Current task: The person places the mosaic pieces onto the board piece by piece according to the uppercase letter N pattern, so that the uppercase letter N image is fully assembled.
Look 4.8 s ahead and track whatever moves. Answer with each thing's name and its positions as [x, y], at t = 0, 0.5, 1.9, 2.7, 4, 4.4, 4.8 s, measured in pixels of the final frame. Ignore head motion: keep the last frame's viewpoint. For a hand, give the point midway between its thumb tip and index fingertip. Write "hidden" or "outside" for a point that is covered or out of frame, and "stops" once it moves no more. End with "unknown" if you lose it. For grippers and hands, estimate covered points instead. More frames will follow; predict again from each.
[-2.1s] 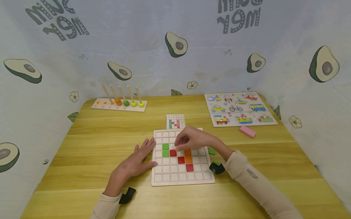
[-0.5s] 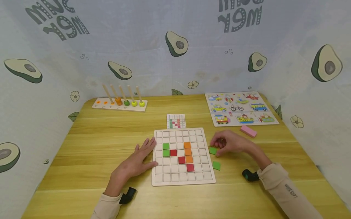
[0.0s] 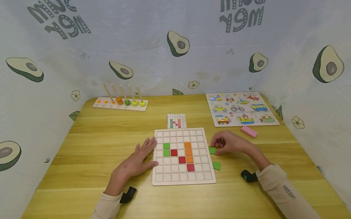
green square mosaic tile: [213, 150] [213, 151] [192, 148] [170, 157] [167, 161] stops
right hand: [221, 152] [221, 152] [200, 147] [177, 155] [172, 160] stops

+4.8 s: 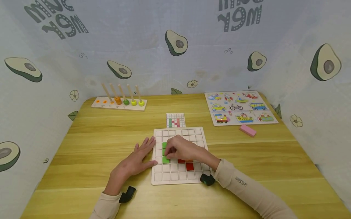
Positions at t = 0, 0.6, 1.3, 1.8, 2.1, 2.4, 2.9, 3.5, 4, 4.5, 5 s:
green square mosaic tile: [216, 165] [216, 165] [216, 165] [216, 165] [216, 165] [216, 164] [216, 164] [216, 165] [217, 165] [213, 164] [188, 160]
right hand: [171, 159] [183, 156] [206, 155] [218, 158] [222, 161] [222, 163] [223, 166] [224, 166] [224, 166] [219, 162] [195, 160]

